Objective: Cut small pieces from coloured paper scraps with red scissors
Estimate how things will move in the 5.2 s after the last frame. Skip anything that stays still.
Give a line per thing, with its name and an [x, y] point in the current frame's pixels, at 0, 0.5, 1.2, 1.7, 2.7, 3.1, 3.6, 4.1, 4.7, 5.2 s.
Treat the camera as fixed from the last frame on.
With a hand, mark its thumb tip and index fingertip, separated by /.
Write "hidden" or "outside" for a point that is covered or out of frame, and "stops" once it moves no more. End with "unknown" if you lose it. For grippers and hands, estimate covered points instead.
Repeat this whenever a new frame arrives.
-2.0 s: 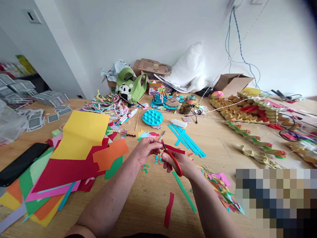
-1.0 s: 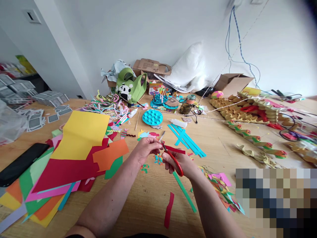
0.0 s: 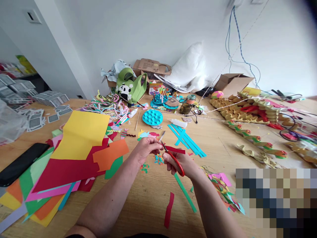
red-handled scissors: [173, 157] [173, 157] [173, 158] [173, 158] [184, 152] [181, 152] [182, 151] [183, 151] [180, 152] [170, 155]
red paper strip: [173, 149] [173, 149] [173, 149] [173, 149] [167, 143] [168, 141] [168, 143] [168, 142] [168, 140] [164, 135]
left hand: [162, 147]/[162, 148] [162, 146]/[162, 146] [162, 146]/[162, 147] [163, 147]/[161, 146] [163, 143]/[162, 143] [168, 145]/[167, 144] [166, 142]/[166, 142] [167, 144]/[166, 145] [168, 145]/[166, 146] [163, 138]/[161, 138]
right hand: [161, 156]/[166, 164] [161, 156]/[165, 163] [161, 156]/[166, 163] [161, 156]/[166, 164] [171, 145]/[172, 143] [168, 146]/[171, 145] [169, 146]/[172, 146] [168, 147]/[172, 146] [167, 145]/[170, 147] [158, 149]/[163, 159]

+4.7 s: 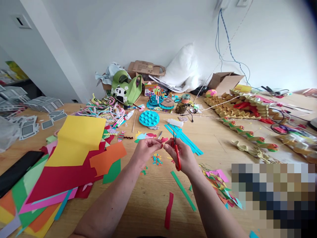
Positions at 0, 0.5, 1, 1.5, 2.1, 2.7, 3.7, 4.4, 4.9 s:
red-handled scissors: [176, 152] [167, 155] [166, 155] [166, 155] [166, 155] [167, 155] [168, 156] stops
red paper strip: [164, 141] [160, 136] [161, 136] [162, 136] [162, 137] [162, 137] stops
left hand: [164, 145]/[162, 146] [158, 139]/[157, 139] [160, 141]/[159, 143] [160, 141]/[160, 143] [162, 141]/[161, 143] [161, 142]/[161, 142] [161, 143]/[161, 143] stops
right hand: [163, 146]/[166, 147] [155, 150]/[160, 160] [154, 149]/[159, 159] [154, 149]/[159, 160] [154, 150]/[160, 161] [154, 151]/[160, 161] [155, 151]/[161, 162] [155, 153]/[163, 163] [154, 154]/[163, 164]

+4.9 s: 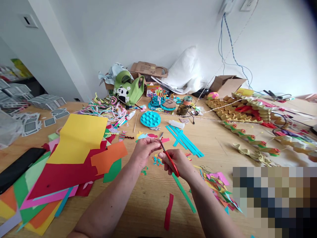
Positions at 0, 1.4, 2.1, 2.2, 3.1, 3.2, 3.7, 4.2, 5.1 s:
red-handled scissors: [170, 159] [186, 150] [179, 159] [176, 160] [169, 160] [168, 161] [170, 159] stops
red paper strip: [164, 140] [169, 146] [164, 156] [162, 159] [151, 132] [151, 130] [155, 134] [153, 136] [154, 137]
left hand: [161, 144]/[160, 144] [155, 154]/[154, 153] [154, 145]/[152, 151] [160, 150]/[159, 153] [156, 139]/[154, 138] [156, 138]/[154, 138] [161, 141]/[158, 142] [162, 143]/[160, 144] [163, 144]/[161, 145]
right hand: [156, 155]/[165, 165] [170, 147]/[174, 146] [168, 157]/[170, 156] [167, 160]/[168, 159] [156, 156]/[165, 165] [155, 157]/[163, 166] [157, 154]/[165, 164] stops

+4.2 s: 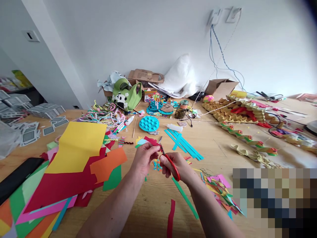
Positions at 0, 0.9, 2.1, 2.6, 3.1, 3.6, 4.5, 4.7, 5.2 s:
red paper strip: [152, 141] [152, 142] [153, 143] [154, 142] [154, 142] [156, 142] [160, 142] [162, 141] [163, 139]
left hand: [161, 147]/[159, 148] [162, 148]/[160, 150] [162, 150]/[161, 151] [162, 149]/[161, 151] [162, 150]/[160, 153] [162, 151]/[160, 153] [161, 153]/[160, 155] [147, 137]/[147, 140] [134, 126]/[141, 132]

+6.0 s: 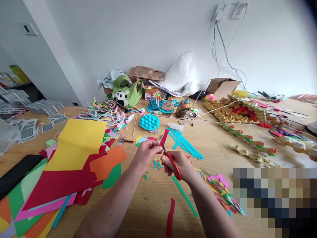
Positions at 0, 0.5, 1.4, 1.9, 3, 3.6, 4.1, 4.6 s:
red paper strip: [164, 138] [165, 139] [165, 141] [167, 142] [172, 147] [172, 151] stops

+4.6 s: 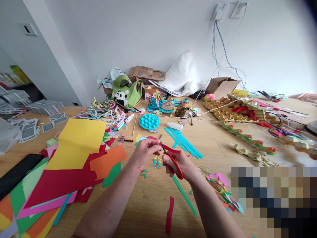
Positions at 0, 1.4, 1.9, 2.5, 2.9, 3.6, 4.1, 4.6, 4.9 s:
red-handled scissors: [172, 161] [172, 160] [178, 164] [175, 163] stops
red paper strip: [170, 150] [161, 142] [158, 144] [161, 142] [162, 143] stops
left hand: [163, 147]/[161, 149] [162, 144]/[160, 144] [157, 140]/[155, 141] [162, 145]/[161, 147] [163, 148]/[163, 150] [162, 145]/[163, 148] [165, 147]/[163, 148] stops
right hand: [159, 159]/[165, 166] [159, 159]/[165, 166] [167, 162]/[171, 171] [164, 160]/[167, 170] [164, 159]/[167, 169] [164, 157]/[167, 168] stops

